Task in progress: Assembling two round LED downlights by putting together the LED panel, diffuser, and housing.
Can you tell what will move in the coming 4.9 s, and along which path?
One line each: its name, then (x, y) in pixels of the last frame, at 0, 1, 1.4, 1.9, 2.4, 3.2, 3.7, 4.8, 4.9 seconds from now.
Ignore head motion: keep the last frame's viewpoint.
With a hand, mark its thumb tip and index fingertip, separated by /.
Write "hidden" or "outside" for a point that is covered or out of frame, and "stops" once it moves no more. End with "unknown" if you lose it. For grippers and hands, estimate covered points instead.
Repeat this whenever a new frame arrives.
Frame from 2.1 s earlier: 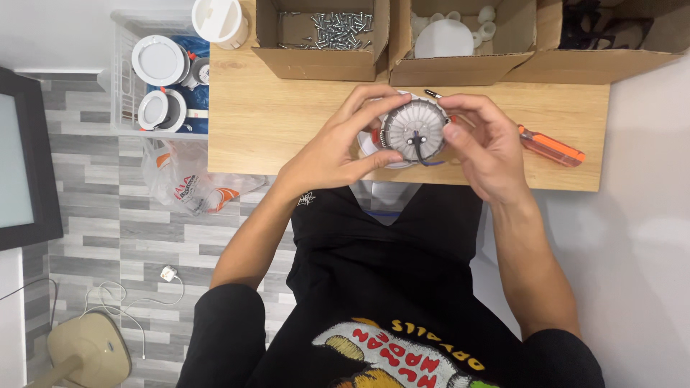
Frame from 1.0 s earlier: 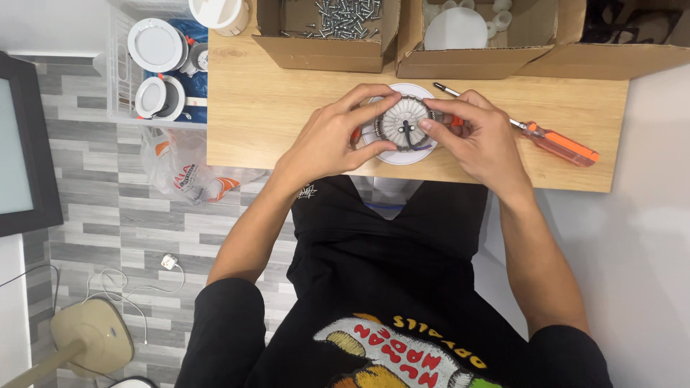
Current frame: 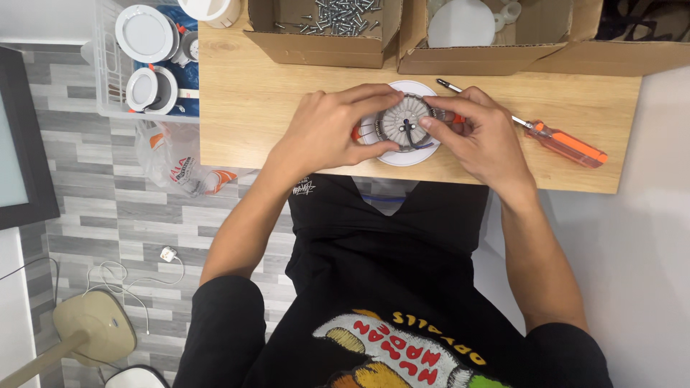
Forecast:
round LED downlight with grey finned housing, white rim and orange clips: (406, 122) (413, 137) (408, 135) (401, 128) stops
left hand: (400, 155)/(399, 106) (407, 177)/(425, 108) (396, 174)/(420, 115) (394, 167)/(418, 105) (391, 167)/(416, 105) (396, 168)/(415, 103) (393, 171)/(416, 101) (391, 164)/(418, 109) (387, 164)/(413, 107)
right hand: (426, 129)/(428, 105) (435, 135)/(443, 106) (426, 161)/(432, 115) (429, 137)/(433, 124) (431, 132)/(433, 121) (430, 134)/(430, 121) (432, 132)/(431, 120) (440, 130)/(440, 115) (444, 128)/(446, 112)

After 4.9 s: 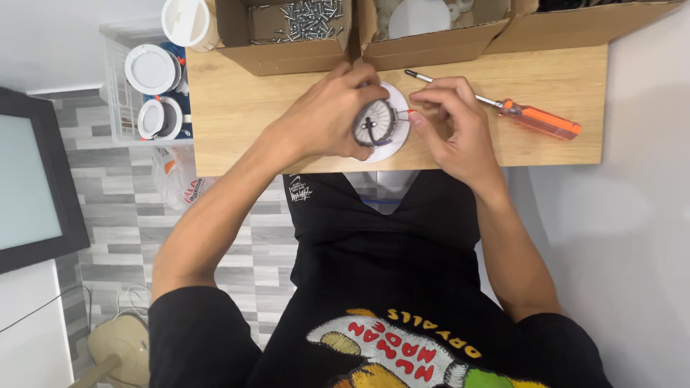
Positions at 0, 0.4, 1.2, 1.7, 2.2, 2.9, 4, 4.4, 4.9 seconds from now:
round LED downlight with grey finned housing, white rim and orange clips: (378, 122) (398, 148) (405, 168) (407, 172) (407, 177) (413, 176) (415, 171) (429, 180) (424, 186)
left hand: (368, 162)/(386, 105) (398, 196)/(402, 118) (405, 210)/(410, 140) (405, 217)/(406, 146) (405, 212)/(409, 154) (411, 217)/(406, 154) (415, 202)/(409, 148) (427, 218)/(428, 157) (433, 222)/(421, 159)
right hand: (413, 120)/(413, 105) (398, 227)/(420, 101) (400, 230)/(413, 112) (399, 235)/(413, 117) (403, 234)/(412, 118) (417, 231)/(420, 122) (429, 200)/(419, 113) (459, 209)/(432, 115) (460, 197)/(421, 122)

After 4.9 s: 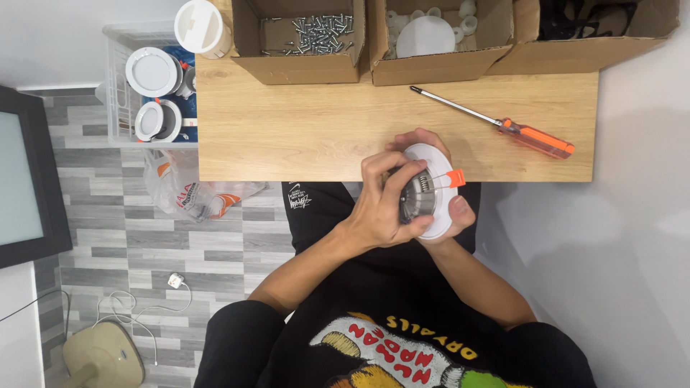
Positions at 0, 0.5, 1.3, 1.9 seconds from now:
round LED downlight with grey finned housing, white rim and orange clips: (427, 193) (419, 193) (417, 189) (391, 179)
left hand: (435, 228)/(425, 166) (423, 212)/(413, 165) (425, 214)/(418, 164) (400, 208)/(389, 141)
right hand: (462, 203)/(425, 131) (441, 212)/(414, 134) (435, 223)/(428, 132) (402, 231)/(407, 124)

